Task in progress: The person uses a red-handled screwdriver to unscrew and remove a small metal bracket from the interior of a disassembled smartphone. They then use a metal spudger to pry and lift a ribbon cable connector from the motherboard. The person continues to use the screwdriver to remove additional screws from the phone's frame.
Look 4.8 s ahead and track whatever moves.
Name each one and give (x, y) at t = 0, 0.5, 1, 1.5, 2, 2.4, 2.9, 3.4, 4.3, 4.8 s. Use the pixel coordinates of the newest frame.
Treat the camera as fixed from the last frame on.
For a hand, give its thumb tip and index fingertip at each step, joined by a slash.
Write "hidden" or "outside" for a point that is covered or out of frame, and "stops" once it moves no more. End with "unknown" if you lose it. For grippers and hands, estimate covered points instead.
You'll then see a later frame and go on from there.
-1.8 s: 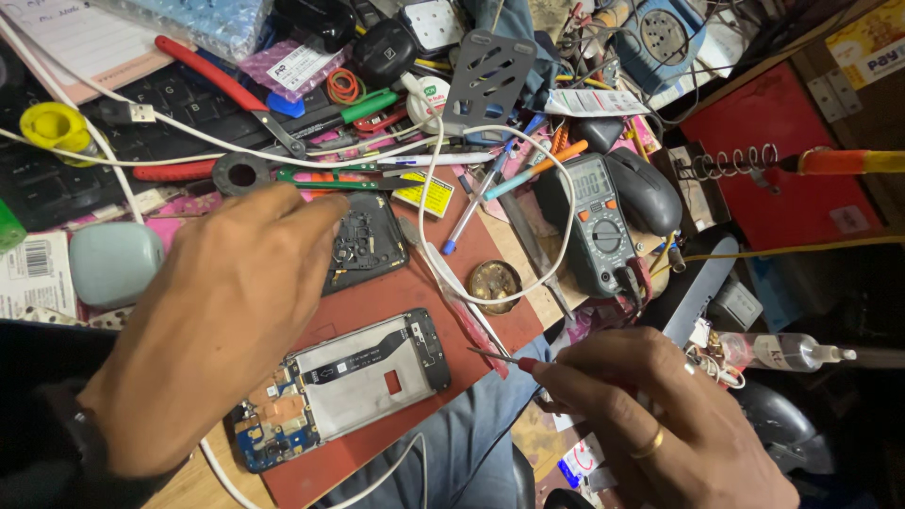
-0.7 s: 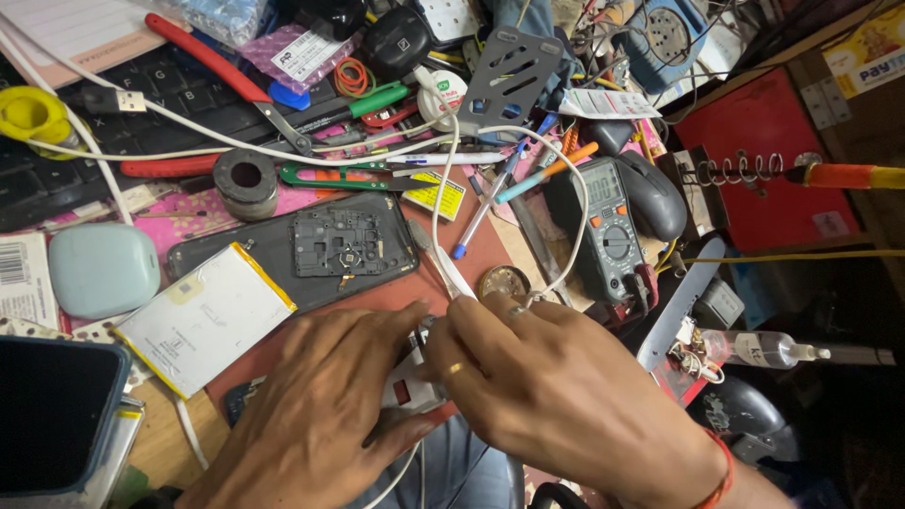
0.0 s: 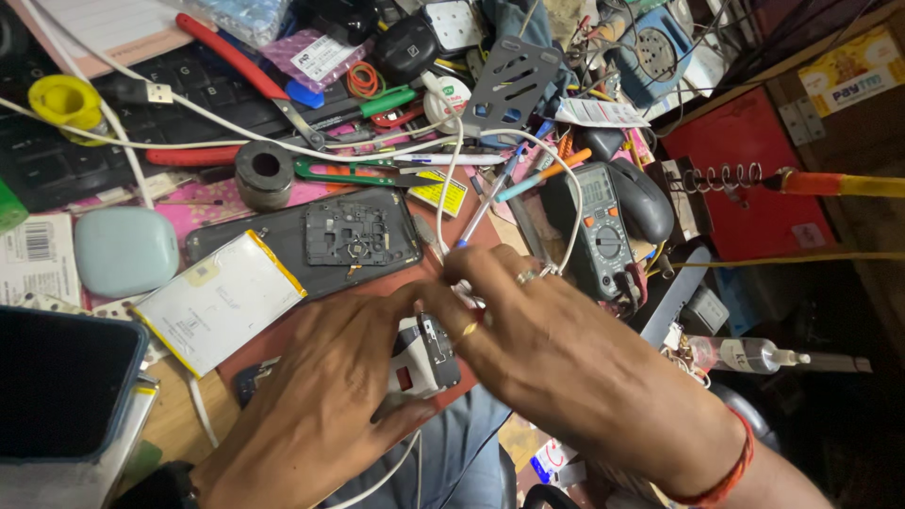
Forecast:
left hand: (435, 408)/(410, 292) (394, 347)/(419, 302) (396, 345)/(412, 304) (397, 331)/(410, 302) (394, 328)/(413, 278) (384, 358)/(393, 318) (411, 390)/(425, 340) (419, 387)/(428, 342) (412, 384)/(427, 338) (393, 372)/(415, 342)
right hand: (475, 344)/(448, 295) (479, 344)/(451, 285) (475, 347)/(450, 293) (482, 352)/(449, 301) (512, 379)/(474, 333) (519, 375)/(483, 332) (485, 359)/(487, 332) (478, 356)/(486, 319) (500, 372)/(477, 321) (525, 389)/(495, 340)

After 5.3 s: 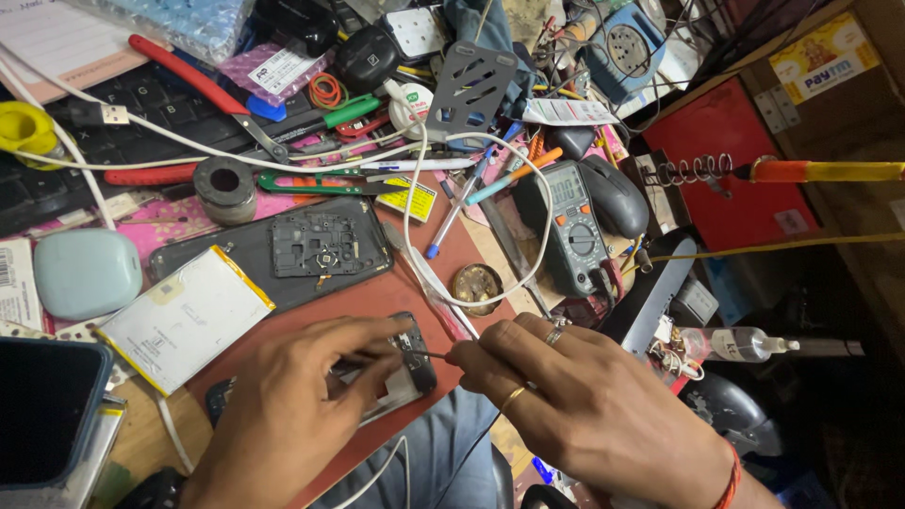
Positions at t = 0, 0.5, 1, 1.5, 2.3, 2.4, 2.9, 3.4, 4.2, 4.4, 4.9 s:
left hand: (395, 367)/(399, 332) (370, 351)/(376, 335) (372, 369)/(389, 352) (307, 256)/(318, 245) (309, 247)/(328, 222) (304, 258)/(326, 228) (399, 400)/(404, 353) (409, 398)/(412, 357) (405, 391)/(405, 354) (401, 379)/(400, 351) (371, 368)/(386, 333)
right hand: (514, 435)/(470, 350) (515, 448)/(460, 353) (491, 420)/(453, 361) (456, 388)/(454, 366) (459, 364)/(461, 347) (451, 368)/(462, 348) (464, 382)/(440, 345) (467, 397)/(441, 352) (521, 439)/(467, 367) (529, 438)/(474, 347) (528, 411)/(478, 348)

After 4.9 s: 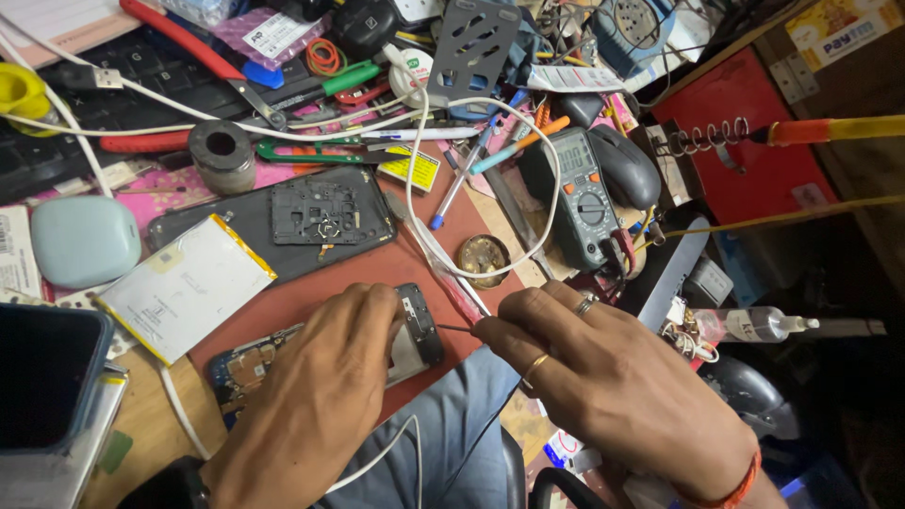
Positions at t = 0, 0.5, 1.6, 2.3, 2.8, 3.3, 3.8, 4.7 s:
red-handled precision screwdriver: (467, 331) (456, 332) hidden (461, 329) (463, 322) (446, 330) (464, 403) (547, 408)
left hand: (378, 346)/(392, 311) (370, 366)/(416, 316) (391, 371)/(422, 324) (411, 356)/(418, 319) (404, 339)/(415, 312) (398, 338)/(408, 319) (381, 356)/(417, 323) (359, 311)/(381, 282)
right hand: (538, 385)/(486, 321) (534, 377)/(477, 322) (479, 366)/(452, 313) (485, 360)/(470, 312) (546, 391)/(485, 318) (536, 390)/(467, 320) (457, 426)/(453, 335) (512, 444)/(512, 374)

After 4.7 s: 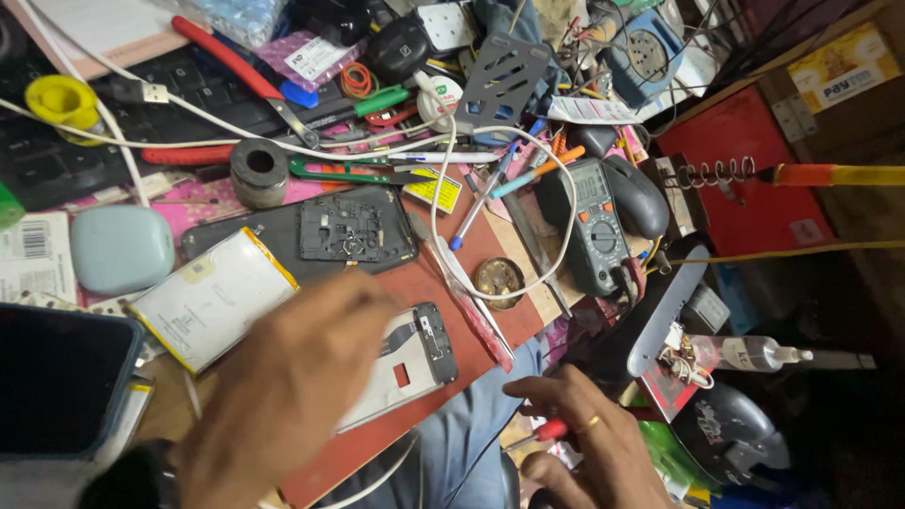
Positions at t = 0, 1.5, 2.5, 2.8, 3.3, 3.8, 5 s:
red-handled precision screwdriver: (552, 430) (541, 401) (459, 369) (458, 371) (465, 372) (473, 377) (518, 388)
left hand: (375, 326)/(398, 299) (403, 418)/(393, 333) (420, 409)/(427, 352) (419, 411)/(427, 350) (415, 406)/(427, 351) (421, 402)/(428, 344) (441, 393)/(437, 350)
right hand: (517, 465)/(517, 393) (537, 428)/(507, 388) (521, 407)/(493, 350) (529, 408)/(481, 345) (557, 440)/(487, 350) (557, 467)/(493, 378) (602, 476)/(536, 387)

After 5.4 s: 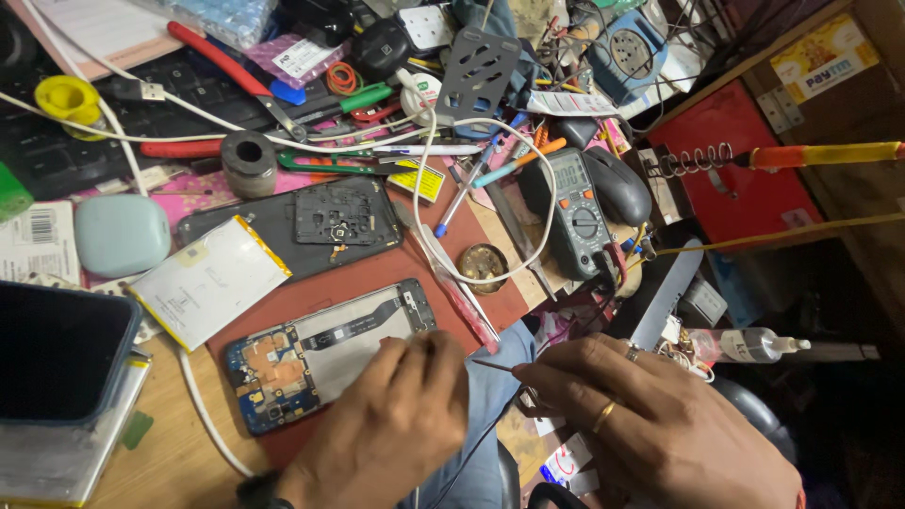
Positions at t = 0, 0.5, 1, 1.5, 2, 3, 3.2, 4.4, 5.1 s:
red-handled precision screwdriver: (511, 370) (533, 360) (536, 362) (493, 357) (455, 359) (447, 358) (447, 358) (450, 358) (472, 351)
left hand: (436, 388)/(421, 358) (456, 385)/(427, 355) (456, 380)/(430, 351) (408, 386)/(428, 350) (422, 387)/(430, 346) (424, 380)/(427, 343) (430, 381)/(429, 344) (432, 378)/(427, 354) (433, 371)/(426, 351)
right hand: (582, 445)/(528, 364) (587, 402)/(557, 354) (594, 402)/(561, 356) (547, 412)/(508, 356) (522, 401)/(473, 359) (478, 392)/(468, 340) (491, 398)/(461, 341) (507, 406)/(464, 351) (546, 416)/(484, 347)

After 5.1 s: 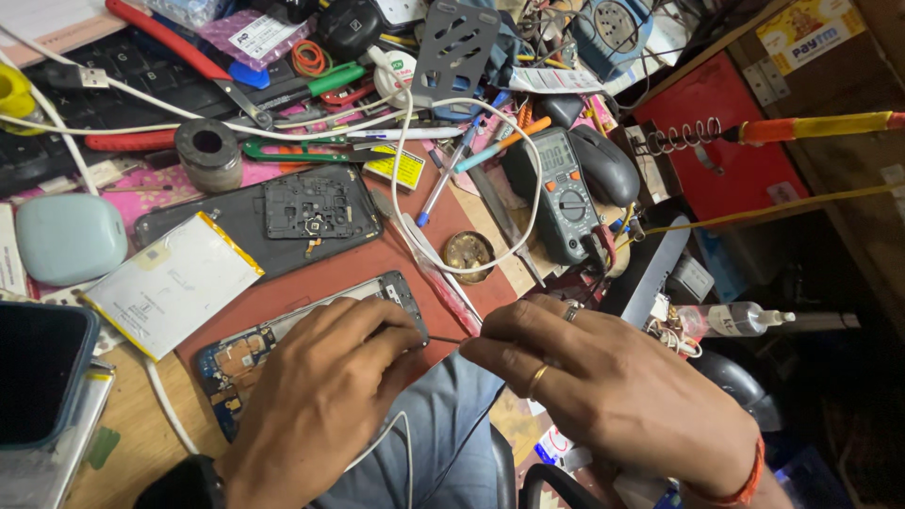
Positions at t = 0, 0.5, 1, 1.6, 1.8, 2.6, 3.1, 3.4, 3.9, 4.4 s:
red-handled precision screwdriver: (458, 342) (565, 361) (529, 370) (511, 356) (515, 357) (430, 391) (417, 396) (539, 329) (491, 345) (478, 343)
left hand: (419, 363)/(411, 343) (367, 366)/(392, 338) (392, 363)/(391, 346) (393, 354)/(392, 338) (387, 355)/(387, 338) (386, 378)/(395, 326) (381, 377)/(397, 323) (390, 376)/(402, 323) (398, 383)/(435, 335) (399, 385)/(449, 338)
right hand: (536, 406)/(470, 338) (539, 372)/(552, 342) (506, 374)/(517, 355) (487, 360)/(497, 340) (493, 360)/(504, 341) (445, 383)/(431, 340) (446, 384)/(430, 337) (506, 347)/(495, 321) (479, 359)/(495, 333) (467, 351)/(492, 317)

